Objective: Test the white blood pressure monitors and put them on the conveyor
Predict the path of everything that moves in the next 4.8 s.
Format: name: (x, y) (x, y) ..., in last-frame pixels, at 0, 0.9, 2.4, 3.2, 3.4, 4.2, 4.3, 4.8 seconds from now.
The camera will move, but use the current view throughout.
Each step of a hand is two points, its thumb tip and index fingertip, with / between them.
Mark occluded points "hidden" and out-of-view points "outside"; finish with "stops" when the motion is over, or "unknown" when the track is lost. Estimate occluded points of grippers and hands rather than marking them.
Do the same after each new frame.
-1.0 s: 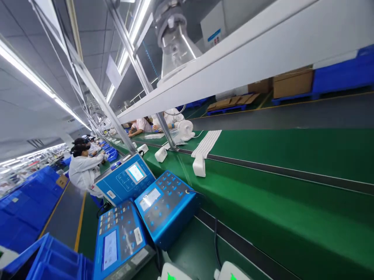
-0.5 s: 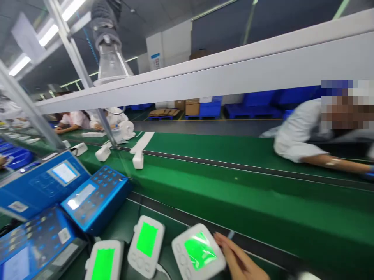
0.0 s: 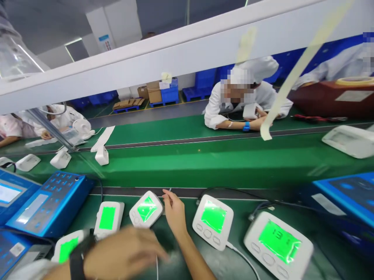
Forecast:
white blood pressure monitor: (146, 210) (146, 210) (146, 210) (146, 210) (146, 210) (153, 194) (145, 192) (139, 191)
white blood pressure monitor: (102, 156) (111, 153) hidden (124, 253) (126, 253) (145, 220) (147, 212) (145, 205)
white power cable: (157, 266) (146, 228) (159, 251) (141, 271) (144, 272) (150, 258) stops
right hand: (168, 194)/(163, 189) (146, 241)/(146, 226) (154, 254)/(150, 245) (140, 270)/(141, 279) (138, 275)/outside (140, 235)/(150, 215) (141, 228)/(150, 209) (143, 219)/(151, 199)

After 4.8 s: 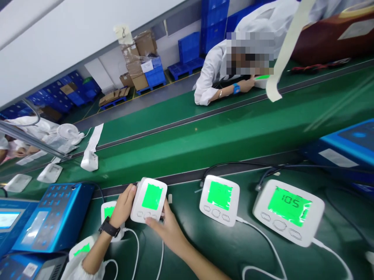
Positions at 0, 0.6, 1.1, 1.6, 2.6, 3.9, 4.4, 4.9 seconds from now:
white blood pressure monitor: (138, 189) (137, 201) (143, 189) (143, 187) (146, 162) stops
white blood pressure monitor: (149, 201) (150, 201) (145, 209) (147, 208) (153, 199) (148, 206) stops
white blood pressure monitor: (89, 161) (89, 161) (89, 161) (89, 161) (112, 155) outside (63, 264) (61, 276)
white power cable: (137, 247) (137, 247) (137, 247) (137, 247) (137, 247) (122, 248) (120, 254) (121, 272)
black air hose with white connector: (134, 184) (128, 188) (130, 194) (133, 200) hidden (113, 221) stops
left hand: (136, 186)/(135, 196) (128, 189)/(130, 202) (128, 196)/(130, 209) (135, 186)/(140, 187) (106, 155)/(117, 155) (78, 264)/(90, 258) (88, 240)/(98, 238) (94, 244)/(103, 244)
right hand: (146, 218)/(153, 195) (148, 217)/(154, 195) (146, 227)/(154, 195) (147, 226)/(152, 195) (157, 210)/(166, 187) (121, 237)/(126, 250) (123, 249)/(120, 250) (117, 270)/(118, 276)

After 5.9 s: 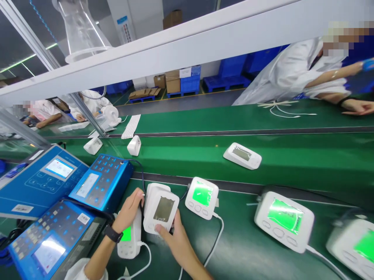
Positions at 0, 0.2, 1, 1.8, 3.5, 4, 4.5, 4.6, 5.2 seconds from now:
white blood pressure monitor: (161, 212) (159, 214) (160, 217) (159, 213) hidden hidden (321, 267) stops
left hand: (143, 191)/(143, 203) (145, 199)/(143, 208) (144, 205)/(144, 214) unknown
right hand: (158, 223)/(166, 203) (156, 223)/(163, 201) (158, 227)/(165, 206) (157, 234)/(163, 202) unknown

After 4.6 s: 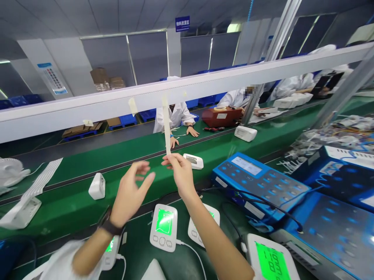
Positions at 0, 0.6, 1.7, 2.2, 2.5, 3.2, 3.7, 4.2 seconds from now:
strip of masking tape: (167, 128) (167, 124) (159, 185) (136, 155) (151, 152) (160, 119) (158, 102) (163, 116)
left hand: (154, 176)/(150, 168) (173, 148)/(172, 153) (160, 162)/(154, 181) (157, 145)/(155, 158) (152, 142)/(146, 164) (150, 134)/(146, 127) (156, 86)/(144, 90) (139, 194)/(136, 188)
right hand: (168, 155)/(163, 158) (171, 153)/(170, 160) (161, 178)/(178, 157) (145, 131)/(149, 117) (143, 159)/(155, 120) (159, 108)/(175, 111) (162, 103)/(173, 113) (146, 206)/(136, 190)

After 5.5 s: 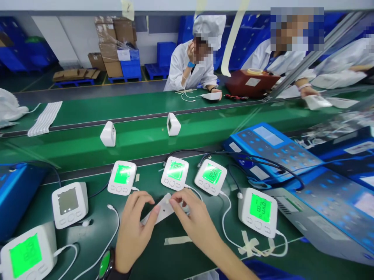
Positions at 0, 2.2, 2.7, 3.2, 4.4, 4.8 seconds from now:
white blood pressure monitor: (162, 210) hidden outside (46, 265) (46, 241) (66, 240)
white power cable: (115, 227) hidden (112, 217) (91, 254) (98, 223) (91, 240)
right hand: (172, 199)/(171, 206) outside/(297, 278) (118, 232)/(108, 230) (99, 206)/(93, 200) (100, 224)/(100, 227) (88, 241)/(88, 250)

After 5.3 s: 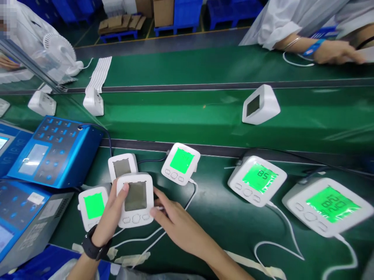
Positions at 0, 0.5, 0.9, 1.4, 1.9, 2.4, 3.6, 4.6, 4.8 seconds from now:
white blood pressure monitor: (123, 167) (127, 163) (143, 126) (169, 126) stops
white blood pressure monitor: (135, 200) (143, 183) (145, 186) (145, 185) (146, 185) (146, 185) (147, 199) (135, 195) (137, 192)
white power cable: (159, 209) (160, 199) (160, 201) (161, 203) (163, 202) (164, 202) (164, 219) stops
black air hose with white connector: (110, 142) (110, 142) (110, 142) (110, 142) (110, 142) (110, 142) (116, 152) (113, 161) (113, 160)
left hand: (126, 180)/(128, 174) (134, 160)/(120, 148) (148, 131)/(142, 111) (147, 156)/(148, 141) (150, 206)/(143, 176) (149, 206)/(143, 176) (136, 176)/(140, 174) (115, 187)/(117, 179) (115, 188)/(118, 180)
right hand: (150, 208)/(145, 194) (158, 200)/(155, 178) (158, 201)/(157, 178) (157, 203)/(157, 179) (155, 202)/(158, 179) (155, 204)/(158, 179) (153, 208)/(154, 188) (132, 209)/(153, 170) (134, 205)/(152, 169)

